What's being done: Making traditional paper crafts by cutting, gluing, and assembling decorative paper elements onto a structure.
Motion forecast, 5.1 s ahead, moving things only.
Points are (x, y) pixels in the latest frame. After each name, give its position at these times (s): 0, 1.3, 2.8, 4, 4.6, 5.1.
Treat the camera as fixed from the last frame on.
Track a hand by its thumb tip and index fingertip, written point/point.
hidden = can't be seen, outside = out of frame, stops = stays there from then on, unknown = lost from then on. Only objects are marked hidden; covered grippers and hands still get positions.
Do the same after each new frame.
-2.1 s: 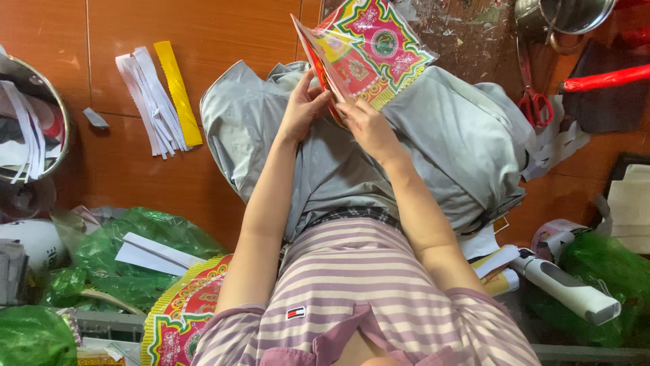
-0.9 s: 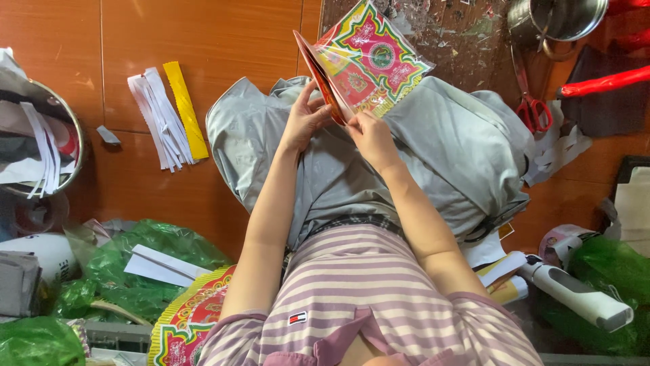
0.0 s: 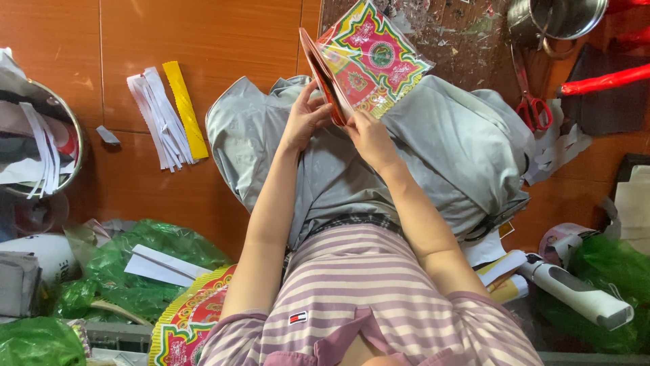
clear plastic packet of decorative papers: (366, 65) (365, 66) (355, 73) (363, 65) (357, 75) (353, 83)
stack of red rectangular sheets with yellow fringe: hidden hidden (316, 91) (303, 109) (387, 63) (463, 65)
left hand: (330, 104)/(322, 78) (328, 108)/(323, 85) (333, 107)/(327, 89) (338, 104)/(341, 90) (342, 108)/(343, 88) (341, 102)/(325, 81)
right hand: (346, 127)/(351, 124) (346, 131)/(340, 124) (328, 140)/(333, 139) (325, 145)/(309, 124) (455, 131)/(463, 99) (470, 64)/(488, 33)

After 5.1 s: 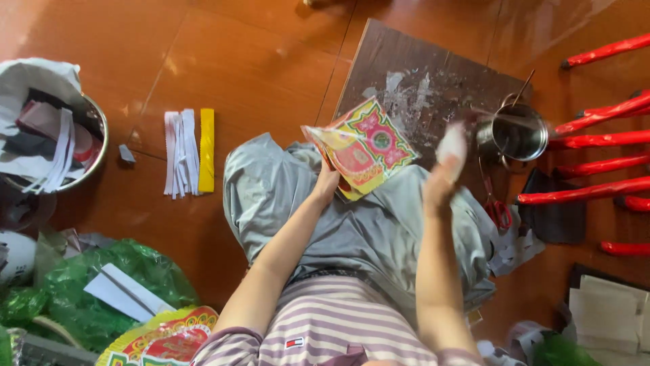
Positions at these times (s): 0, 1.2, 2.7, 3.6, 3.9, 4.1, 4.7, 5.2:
clear plastic packet of decorative papers: (361, 149) (341, 149) (340, 135) (342, 128) (342, 131) (343, 129) (346, 135) (343, 134)
stack of red rectangular sheets with yellow fringe: (452, 150) (398, 139) (401, 135) stops
left hand: (349, 162)/(337, 144) (338, 152)/(344, 144) (347, 153)/(350, 145) (340, 149)/(349, 146) (343, 149)/(351, 145) (340, 148)/(349, 145) (343, 150)/(352, 144) (347, 156)/(349, 146)
right hand: (458, 149)/(472, 130) (388, 178)/(382, 157) (368, 174)/(367, 168) (350, 170)/(353, 166) (351, 171)/(359, 164) (352, 170)/(362, 162) (361, 170)/(362, 169) (360, 170)/(366, 171)

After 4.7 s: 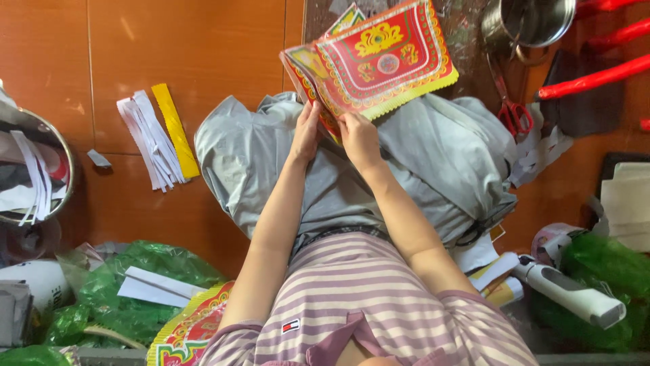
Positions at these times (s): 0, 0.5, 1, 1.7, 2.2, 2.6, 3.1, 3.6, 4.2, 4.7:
clear plastic packet of decorative papers: (315, 83) (310, 84) (311, 87) (313, 84) (315, 84) (312, 82) (312, 84) (310, 94) (307, 95) (316, 85)
left hand: (316, 102)/(325, 92) (321, 108)/(322, 95) (321, 108)/(320, 97) (321, 107)/(322, 98) (322, 108)/(322, 95) (322, 107)/(322, 96) (324, 110)/(323, 98) (320, 114)/(321, 103) (318, 108)/(318, 95) (307, 112)/(312, 96)
right hand: (340, 121)/(341, 120) (340, 121)/(347, 121) (341, 123)/(347, 121) (342, 123)/(340, 117) (340, 123)/(346, 117) (341, 121)/(335, 106) (337, 126)/(342, 124) (335, 127)/(339, 128) (337, 126)/(340, 124) (295, 194)/(298, 195)

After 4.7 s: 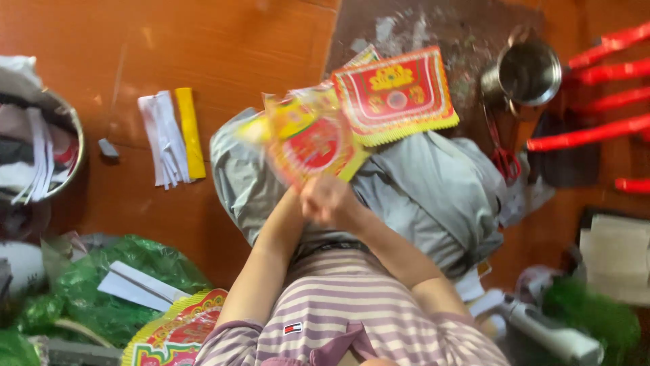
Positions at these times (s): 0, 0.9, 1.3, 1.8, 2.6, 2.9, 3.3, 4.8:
clear plastic packet of decorative papers: (330, 107) (345, 122) (338, 109) (355, 106) (364, 104) (356, 113) (359, 115) (359, 118)
pointed decorative paper cutout with white back: (305, 140) (521, 235) (518, 241) stops
left hand: (319, 130)/(325, 116) (349, 129)/(349, 121) (346, 130)/(341, 118) (349, 132)/(338, 111) (351, 141)/(346, 115) (350, 143)/(342, 121) (352, 147)/(333, 118) (352, 144)/(346, 144)
right hand: (304, 199)/(307, 198) (586, 274)/(613, 266) (345, 157)/(341, 140) (363, 115)/(376, 97) (368, 116)/(371, 111) (370, 110)/(365, 96) (367, 117)/(359, 109) (352, 154)/(354, 155)

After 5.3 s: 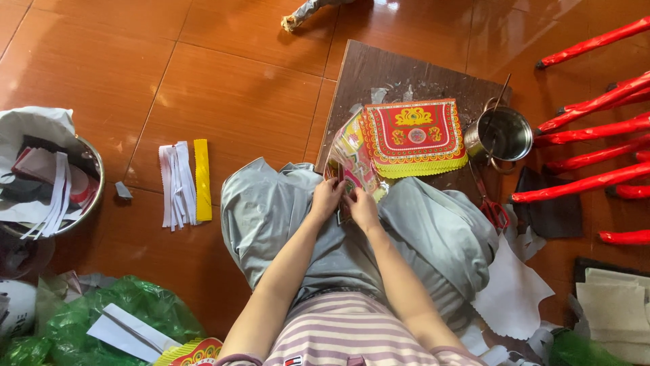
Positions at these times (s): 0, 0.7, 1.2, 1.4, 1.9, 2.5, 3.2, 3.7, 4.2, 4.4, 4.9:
bunch of jagged white-backed paper cutouts: hidden hidden hidden hidden hidden hidden hidden (339, 177) (542, 238) (540, 272) (518, 288)
left hand: (345, 181)/(339, 184) (339, 182)/(339, 179) (341, 178)/(338, 177) (341, 178)/(339, 176) (339, 182)/(339, 180) (341, 177)/(341, 176) (342, 179)/(340, 178) (327, 167)/(329, 168) (328, 167)/(329, 169) (326, 160)/(336, 163) (336, 172)/(336, 177)
right hand: (344, 195)/(349, 198) (343, 193)/(343, 186) (343, 194)/(349, 193) (343, 192)/(352, 192) (349, 192)/(348, 177) (346, 191)/(348, 188) (349, 191)/(353, 189) (335, 199)/(341, 199) (551, 264)/(562, 265) (550, 287)/(551, 292) (428, 192)/(429, 187)

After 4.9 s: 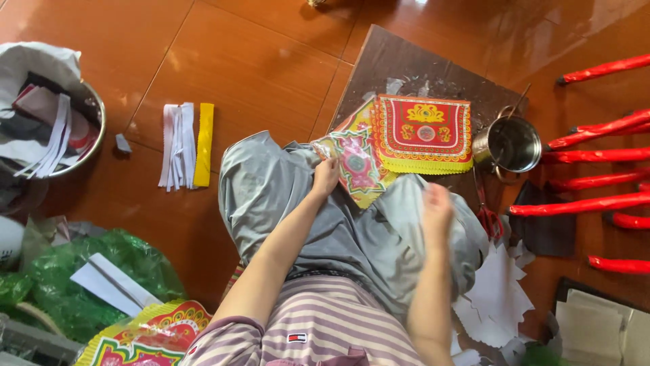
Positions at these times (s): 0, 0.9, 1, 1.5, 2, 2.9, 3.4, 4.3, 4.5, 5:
clear plastic packet of decorative papers: (353, 161) (334, 138) (337, 138) (337, 144) (297, 129) hidden hidden hidden hidden hidden
stack of red rectangular sheets with yellow fringe: (425, 132) (422, 126) (428, 124) (414, 122) (349, 144) (378, 152) (379, 152) (389, 148) (394, 153) (405, 151)
left hand: (339, 158)/(338, 164) (304, 131)/(298, 119) (312, 136)/(315, 139) (314, 144)/(315, 134) (320, 148)/(319, 139) (331, 155)/(336, 145) (332, 149)/(335, 146) (316, 156)/(314, 147) (315, 159)/(314, 147) (316, 149)/(315, 141)
right hand: (429, 190)/(430, 186) (387, 173)/(392, 163) (395, 170)/(398, 141) (381, 157)/(380, 141) (340, 203)/(331, 176) (417, 170)/(418, 156) (411, 167)/(410, 160) (421, 178)/(423, 176) (425, 182)/(430, 182) (409, 180)/(404, 178)

